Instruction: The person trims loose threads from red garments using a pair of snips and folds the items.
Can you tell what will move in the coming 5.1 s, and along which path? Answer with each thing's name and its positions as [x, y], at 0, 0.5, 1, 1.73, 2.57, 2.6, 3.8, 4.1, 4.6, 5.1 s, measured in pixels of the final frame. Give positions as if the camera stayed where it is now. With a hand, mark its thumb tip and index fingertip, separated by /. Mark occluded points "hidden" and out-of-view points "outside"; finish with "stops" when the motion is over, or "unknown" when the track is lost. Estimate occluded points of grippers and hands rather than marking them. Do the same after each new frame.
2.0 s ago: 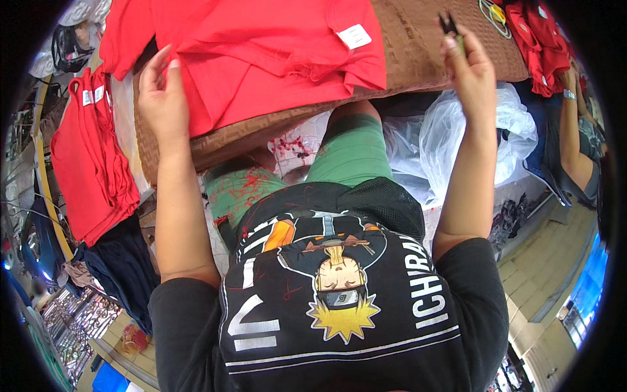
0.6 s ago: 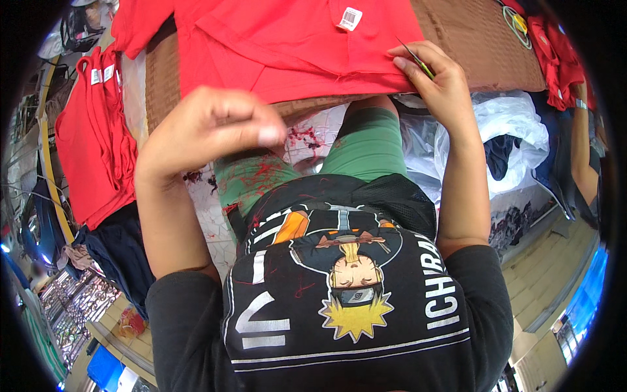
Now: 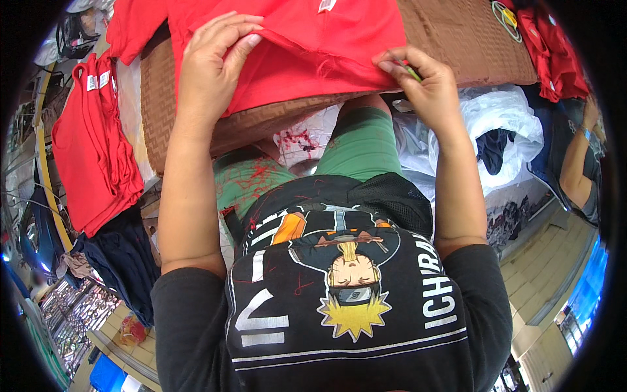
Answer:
red T-shirt: [279, 44] [283, 48] [275, 42] [259, 39] [263, 48] [263, 48] [264, 44] [259, 44] [271, 56] [269, 52]
yellow-green thread snips: [409, 70] [416, 86] [373, 76] [384, 49] [343, 68] [345, 67] [334, 80] [333, 80] [343, 75] [331, 80]
left hand: [255, 37]/[256, 27] [237, 39]/[239, 27] [303, 74]/[306, 66] [346, 44]/[333, 33] [325, 107]/[319, 85] [319, 101]/[315, 79] [297, 76]/[294, 67] [294, 67]/[291, 61] [268, 111]/[249, 119] [289, 97]/[277, 89]
right hand: [385, 69]/[383, 60] [399, 89]/[396, 73] [372, 79]/[366, 60] [366, 53]/[369, 39] [333, 72]/[326, 54] [334, 71]/[330, 52] [328, 86]/[328, 75] [325, 87]/[326, 75] [336, 82]/[336, 68] [321, 89]/[324, 75]

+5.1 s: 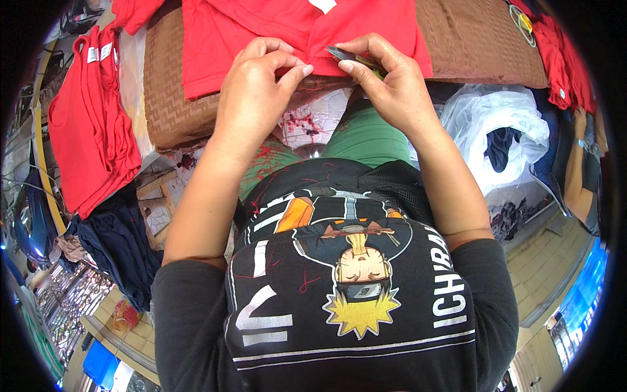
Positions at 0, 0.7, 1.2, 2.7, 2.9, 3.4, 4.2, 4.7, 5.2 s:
red T-shirt: [289, 24] [287, 17] [286, 15] [261, 13] [250, 12] [313, 40] [290, 10] [323, 24] [304, 7]
yellow-green thread snips: [353, 59] [356, 56] [347, 54] [381, 48] [382, 51] [382, 51] [385, 62] [396, 59] [428, 76]
left hand: [306, 72]/[293, 63] [312, 67]/[314, 43] [308, 54]/[307, 43] [357, 22]/[356, 22] [348, 26]/[346, 27] [299, 35]/[303, 25] [345, 51]/[342, 51] [307, 60]/[303, 64] [304, 39]/[308, 31]
right hand: [342, 66]/[345, 53] [346, 63]/[347, 52] [340, 61]/[340, 50] [382, 56]/[380, 40] [384, 54]/[381, 39] [380, 59]/[377, 40] [387, 68]/[382, 54] [393, 74]/[392, 54] [409, 71]/[403, 56]

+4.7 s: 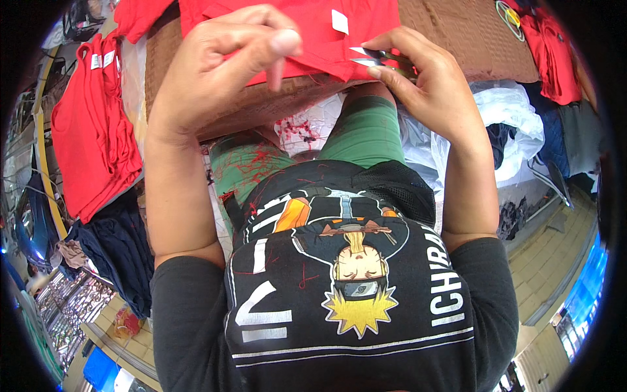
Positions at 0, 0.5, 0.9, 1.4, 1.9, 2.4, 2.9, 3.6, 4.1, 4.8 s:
red T-shirt: [309, 29] [292, 14] [300, 18] [294, 13] [289, 10] [286, 13] [279, 12] [271, 13] stops
yellow-green thread snips: [379, 58] [414, 73] [419, 54] [387, 51] [392, 49] [393, 48] [391, 49] [364, 57] [360, 55] [356, 55]
left hand: [291, 61]/[289, 66] [293, 45]/[297, 37] [283, 36]/[281, 30] [350, 55]/[344, 38] [334, 32]/[329, 31] [342, 53]/[340, 39] [332, 32]/[330, 34] [334, 29]/[333, 33] unknown
right hand: [377, 73]/[376, 53] [395, 70]/[388, 56] [400, 47]/[406, 46] [376, 48]/[379, 38] [373, 48]/[376, 41] [379, 49]/[377, 39] [376, 48]/[376, 37] [361, 60]/[365, 53] [358, 60]/[363, 53] unknown

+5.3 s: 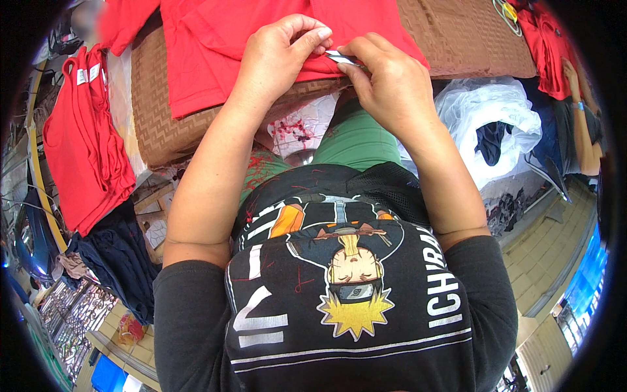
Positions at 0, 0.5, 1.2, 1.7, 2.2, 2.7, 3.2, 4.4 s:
red T-shirt: [255, 22] [239, 25] [308, 41] [272, 35] [268, 53] [329, 28] [329, 28] [292, 37]
yellow-green thread snips: [345, 59] [364, 51] [381, 32] [366, 51] [452, 39] hidden hidden [299, 24]
left hand: [324, 31]/[325, 34] [317, 19]/[318, 22] [285, 43]/[285, 48] [204, 283]/[218, 192] [221, 388]/[249, 350] [225, 378]/[266, 359] [239, 370]/[312, 342] [273, 45]/[268, 32]
right hand: [346, 66]/[352, 58] [352, 56]/[356, 44] [363, 35]/[371, 19] [348, 58]/[351, 38] [433, 35]/[437, 21] [500, 315]/[473, 323] [451, 229]/[432, 208] [304, 27]/[297, 12]

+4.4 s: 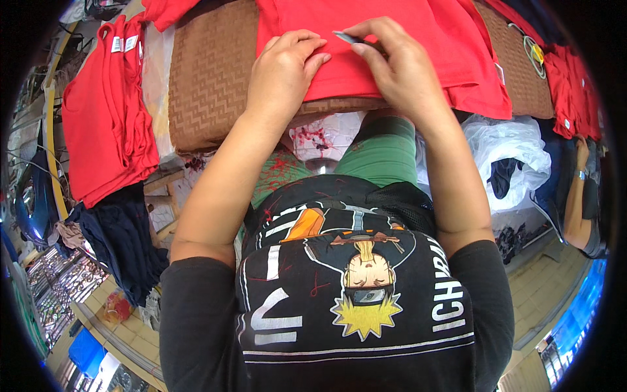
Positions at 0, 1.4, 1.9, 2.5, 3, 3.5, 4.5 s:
red T-shirt: [353, 54] [364, 32] [346, 41] [359, 42] [361, 44] [358, 35] [370, 50]
yellow-green thread snips: [355, 41] [345, 61] [358, 53] [321, 76] [313, 79] [338, 78] [549, 64]
left hand: [324, 55]/[321, 41] [308, 54]/[309, 55] [261, 76]/[263, 70] [293, 80]/[290, 71] [291, 72]/[288, 67] [276, 98]/[269, 81] [229, 48]/[251, 46]
right hand: [359, 45]/[355, 29] [348, 64]/[344, 52] [359, 59]/[354, 46] [323, 80]/[318, 70] [320, 83]/[315, 72] [331, 88]/[327, 63] [508, 40]/[500, 33]

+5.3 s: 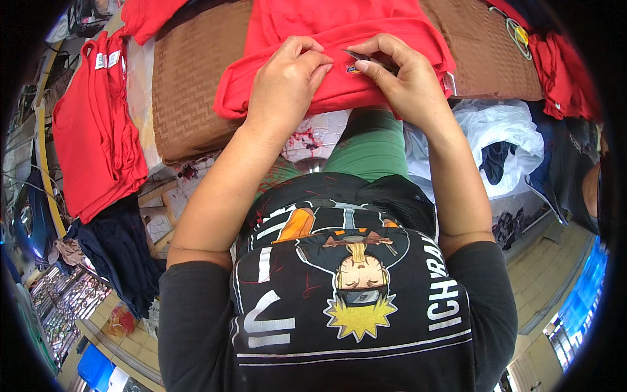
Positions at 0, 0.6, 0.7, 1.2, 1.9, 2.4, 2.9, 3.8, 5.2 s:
red T-shirt: [338, 44] [340, 41] [340, 41] [327, 50] outside outside outside [236, 40] [218, 56]
yellow-green thread snips: [367, 59] [362, 67] [365, 65] [404, 46] [530, 42] outside outside [403, 49] [377, 64]
left hand: [326, 69]/[326, 55] [324, 58]/[324, 58] [325, 55]/[326, 56] [281, 35]/[317, 23] [49, 120]/[53, 106] [229, 78]/[211, 57] [158, 108]/[160, 103] [168, 139]/[166, 133] [323, 55]/[321, 53]
right hand: [358, 66]/[355, 53] [358, 73]/[353, 59] [360, 73]/[354, 60] [398, 53]/[391, 34] [504, 23]/[506, 14] outside outside [380, 42]/[393, 39] [348, 72]/[349, 75]

